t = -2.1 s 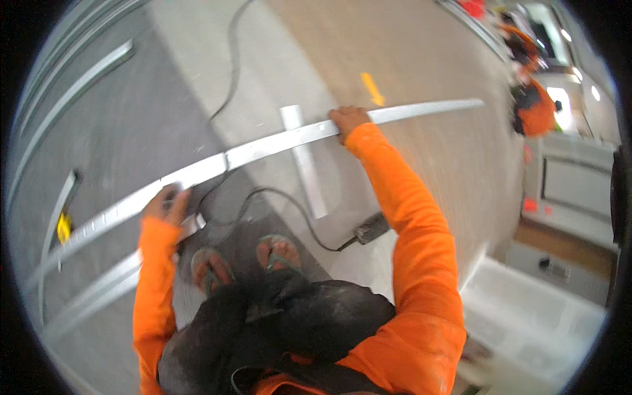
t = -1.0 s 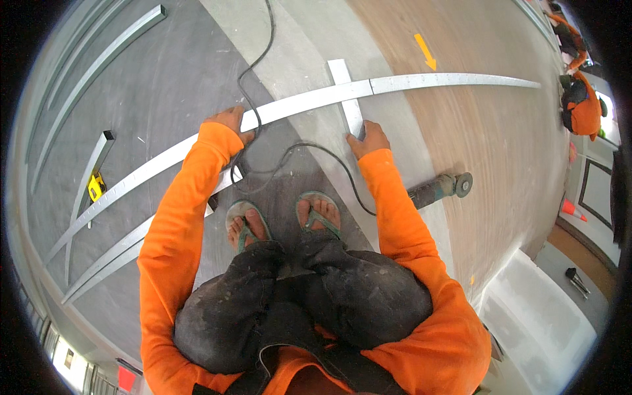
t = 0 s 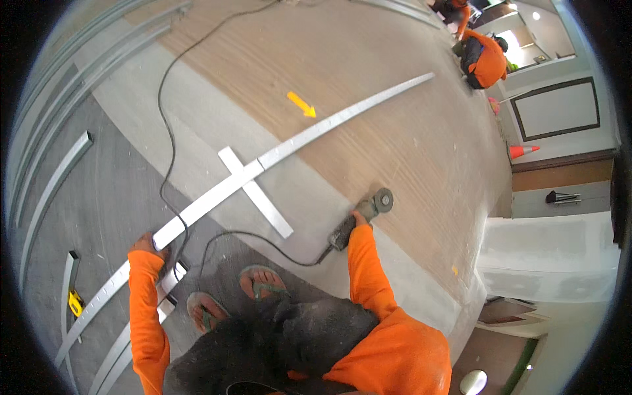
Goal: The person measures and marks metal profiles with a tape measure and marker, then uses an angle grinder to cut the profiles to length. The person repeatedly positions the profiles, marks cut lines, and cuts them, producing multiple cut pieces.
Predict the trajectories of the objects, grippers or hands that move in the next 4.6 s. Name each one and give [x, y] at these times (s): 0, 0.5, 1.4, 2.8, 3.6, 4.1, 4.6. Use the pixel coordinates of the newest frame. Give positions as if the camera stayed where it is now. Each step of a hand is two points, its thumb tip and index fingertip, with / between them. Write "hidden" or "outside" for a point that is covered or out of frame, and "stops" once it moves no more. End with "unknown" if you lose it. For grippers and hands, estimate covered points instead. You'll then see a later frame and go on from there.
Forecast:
long silver metal profile: [202, 205] [215, 201] [177, 228] [177, 228] [177, 228] [177, 228] [184, 224]
corded angle grinder: [360, 215] [358, 200] [310, 230] [297, 232] [331, 223] [328, 193] [291, 168]
left hand: [166, 251]/[151, 236] [178, 244]/[163, 227] [303, 269]/[304, 248] [315, 270]/[298, 242] [285, 221]/[270, 227] [258, 217]/[246, 215] [189, 235]/[181, 221]
right hand: [352, 211]/[358, 220] [350, 199]/[352, 199] [313, 209]/[304, 203] [323, 214]/[316, 219] [355, 210]/[344, 203] [348, 193]/[350, 186] [319, 173]/[322, 161]

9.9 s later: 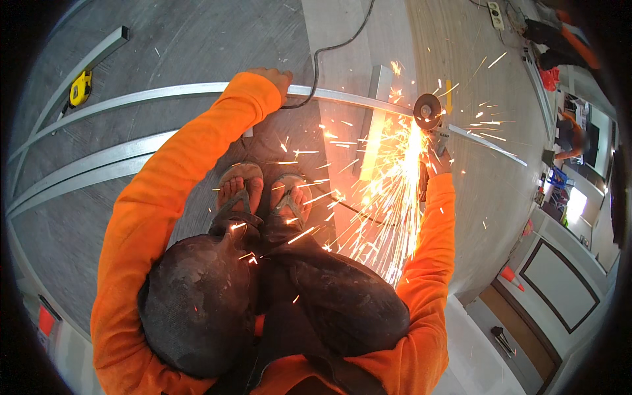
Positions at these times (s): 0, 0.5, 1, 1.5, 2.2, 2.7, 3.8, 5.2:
right hand: [427, 146]/[430, 138] [423, 152]/[429, 146] [420, 161]/[428, 151] [425, 158]/[434, 148] [422, 155]/[431, 145] [420, 154]/[429, 145] [419, 154]/[427, 145] [418, 150]/[426, 142]

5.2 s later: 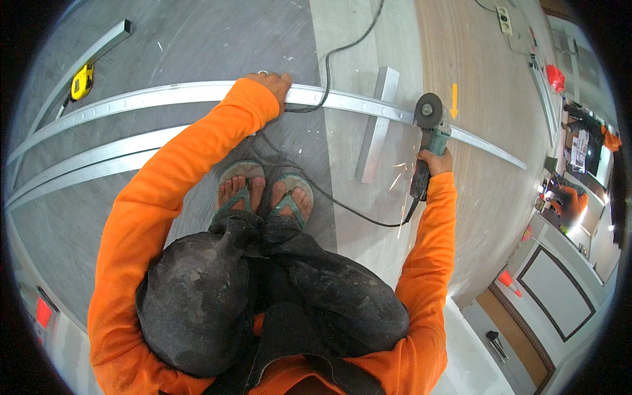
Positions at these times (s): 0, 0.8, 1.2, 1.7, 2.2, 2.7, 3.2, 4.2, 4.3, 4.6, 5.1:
corded angle grinder: [433, 141] [438, 145] [435, 145] [434, 149] [432, 153] [430, 158] [435, 141] stops
right hand: [420, 153]/[429, 144] [422, 149]/[428, 143] [421, 153]/[428, 146] [419, 158]/[427, 150] [417, 163]/[426, 153] [417, 169]/[425, 160] [422, 153]/[430, 146] [429, 147]/[435, 141] [426, 147]/[432, 141] [427, 148]/[431, 142] [421, 148]/[429, 143]

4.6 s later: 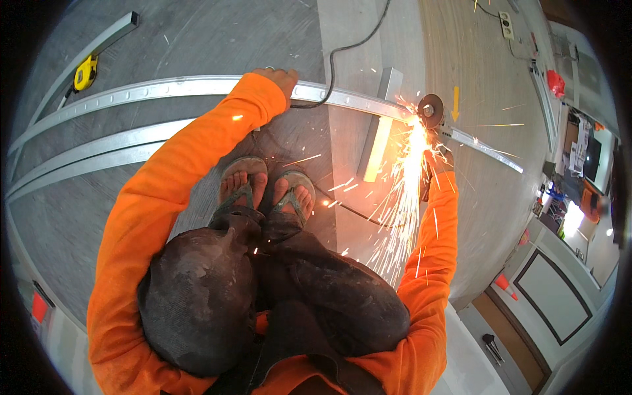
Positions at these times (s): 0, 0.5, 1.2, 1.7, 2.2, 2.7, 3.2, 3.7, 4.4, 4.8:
corded angle grinder: [437, 141] [438, 143] [433, 147] [431, 151] [429, 155] [427, 159] [442, 157] [437, 149] stops
right hand: [426, 147]/[430, 142] [420, 148]/[428, 143] [420, 156]/[425, 151] [418, 160]/[426, 153] [416, 165]/[424, 158] [415, 170]/[424, 161] [431, 165]/[440, 155] [423, 159]/[432, 150] [424, 154]/[431, 146] [427, 152]/[431, 145]

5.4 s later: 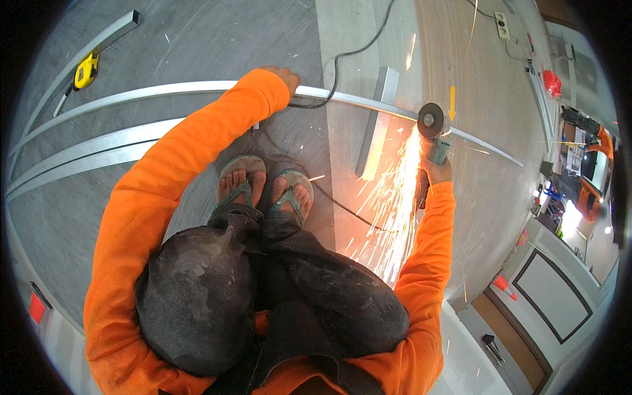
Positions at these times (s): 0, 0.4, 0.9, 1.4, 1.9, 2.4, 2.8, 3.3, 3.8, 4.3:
long silver metal profile: [300, 91] [301, 91] [299, 91] [213, 80] [211, 84] [212, 84] [211, 85] [210, 85] [205, 81] [203, 76]
corded angle grinder: [436, 151] [437, 153] [434, 162] [432, 169] [423, 155] [427, 151] [429, 153] [427, 160] [428, 161] [426, 155]
left hand: [286, 96]/[287, 85] [287, 99]/[288, 86] [284, 97]/[285, 86] [287, 97]/[285, 82] [287, 102]/[284, 85] [288, 101]/[285, 85] [287, 101]/[284, 85] [288, 102]/[286, 83] [285, 98]/[285, 81] [287, 92]/[285, 69]
right hand: [422, 159]/[431, 152] [423, 159]/[429, 153] [423, 170]/[430, 161] [424, 171]/[431, 165] [412, 159]/[427, 150] [414, 158]/[431, 148] [415, 161]/[435, 151] [415, 170]/[441, 159] [415, 170]/[440, 160] [413, 160]/[433, 155]

